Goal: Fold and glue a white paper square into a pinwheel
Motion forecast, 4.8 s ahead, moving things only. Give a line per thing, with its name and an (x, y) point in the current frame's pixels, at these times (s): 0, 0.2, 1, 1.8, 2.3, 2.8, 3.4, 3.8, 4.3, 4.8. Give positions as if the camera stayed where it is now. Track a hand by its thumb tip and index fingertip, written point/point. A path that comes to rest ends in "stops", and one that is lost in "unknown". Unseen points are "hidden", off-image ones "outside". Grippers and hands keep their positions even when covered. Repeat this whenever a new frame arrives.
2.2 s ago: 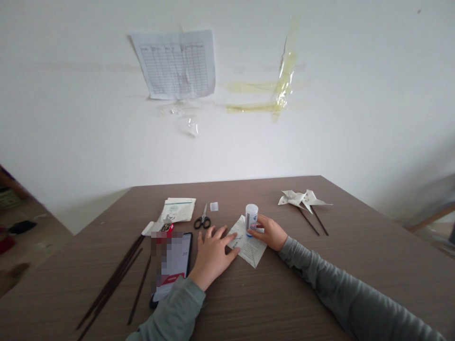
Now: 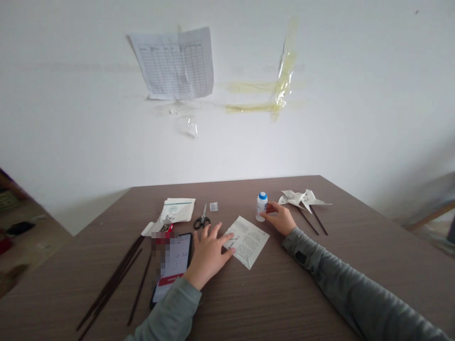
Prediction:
white glue bottle with blue top: (261, 207) (255, 204) (224, 197) stops
white printed paper square: (246, 241) (240, 240) (226, 235) (230, 234) (241, 236) stops
left hand: (228, 249)/(234, 235) (222, 247)/(228, 234) (207, 241)/(215, 230) (213, 241)/(218, 231) (225, 245)/(230, 233) (229, 244)/(235, 235) (230, 246)/(235, 234) (230, 247)/(236, 236) (230, 248)/(236, 228) (231, 248)/(242, 235)
right hand: (258, 214)/(262, 208) (251, 210)/(254, 205) (223, 204)/(222, 199) (236, 213)/(232, 206) (247, 249)/(242, 245) (249, 250)/(244, 244) (259, 241)/(248, 242) (251, 241)/(249, 245) (248, 239)/(246, 238) (250, 238)/(248, 241)

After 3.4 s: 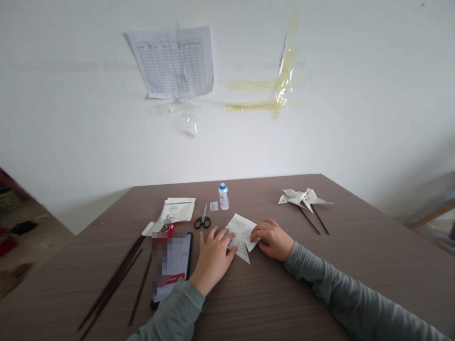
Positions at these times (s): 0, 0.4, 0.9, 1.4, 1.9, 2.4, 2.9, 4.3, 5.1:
left hand: (230, 247)/(236, 235) (230, 248)/(236, 237) (230, 249)/(236, 229) (231, 250)/(243, 236) stops
right hand: (259, 242)/(249, 244) (251, 242)/(250, 246) (248, 240)/(246, 239) (250, 239)/(248, 242) (250, 239)/(249, 244) (250, 240)/(249, 243) (250, 243)/(248, 242) stops

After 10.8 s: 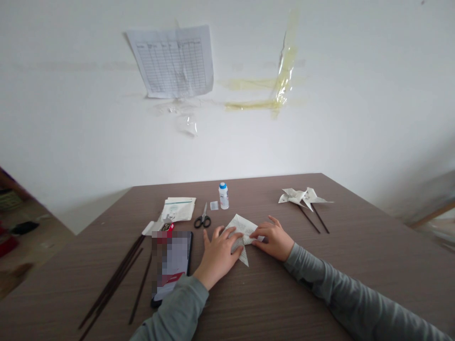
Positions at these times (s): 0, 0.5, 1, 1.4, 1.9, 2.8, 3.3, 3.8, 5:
left hand: (237, 248)/(244, 237) (237, 248)/(243, 235) (236, 248)/(243, 235) (235, 248)/(243, 233) (236, 247)/(245, 238) (236, 247)/(246, 237) (236, 247)/(245, 237) (235, 248)/(244, 235) (227, 245)/(238, 229)
right hand: (252, 242)/(248, 242) (252, 242)/(248, 242) (251, 243)/(248, 242) (252, 243)/(248, 241) (252, 242)/(248, 242) (252, 243)/(249, 242) (252, 243)/(248, 242) (252, 242)/(249, 242) (254, 231)/(247, 233)

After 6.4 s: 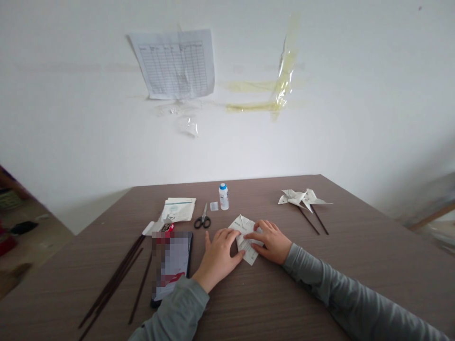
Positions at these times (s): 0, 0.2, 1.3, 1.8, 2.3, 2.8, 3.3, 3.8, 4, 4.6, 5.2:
white glue bottle with blue top: (224, 197) (224, 197) (224, 197) (224, 197) (224, 197) (223, 198) (237, 197) (253, 205) (254, 205) (259, 208) (254, 213)
left hand: (239, 253)/(242, 236) (239, 253)/(242, 239) (239, 253)/(241, 234) (234, 249)/(234, 230) (230, 251)/(226, 233) (229, 252)/(226, 232) (230, 251)/(227, 232) (232, 252)/(229, 237) (232, 252)/(229, 237) (235, 250)/(235, 234) (233, 249)/(236, 236)
right hand: (251, 245)/(241, 238) (251, 245)/(244, 236) (253, 247)/(247, 236) (248, 220)/(242, 211) (230, 210)/(218, 204) (233, 210)/(218, 202) (245, 209)/(232, 202) (261, 215)/(249, 210) (259, 215)/(249, 210) (262, 212)/(252, 201) (244, 218)/(247, 221)

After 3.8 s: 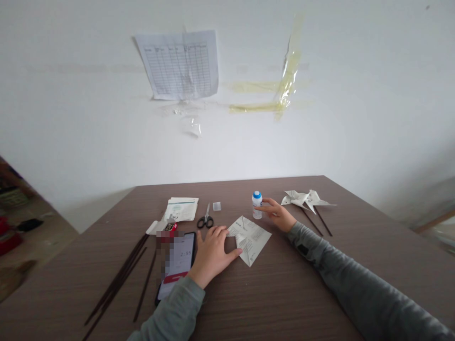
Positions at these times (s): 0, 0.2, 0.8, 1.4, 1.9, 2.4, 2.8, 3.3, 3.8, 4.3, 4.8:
white glue bottle with blue top: (257, 205) (258, 204) (263, 208) (258, 212) (250, 220) (250, 221) (251, 221) (262, 209) stops
right hand: (264, 215)/(253, 210) (263, 215)/(252, 209) (266, 212)/(255, 201) (248, 217)/(251, 221) (242, 228)/(250, 228) (243, 230)/(250, 230) (244, 231)/(250, 230) (252, 214)/(252, 212) (257, 217)/(252, 201) (261, 210)/(258, 208) (258, 210)/(270, 206)

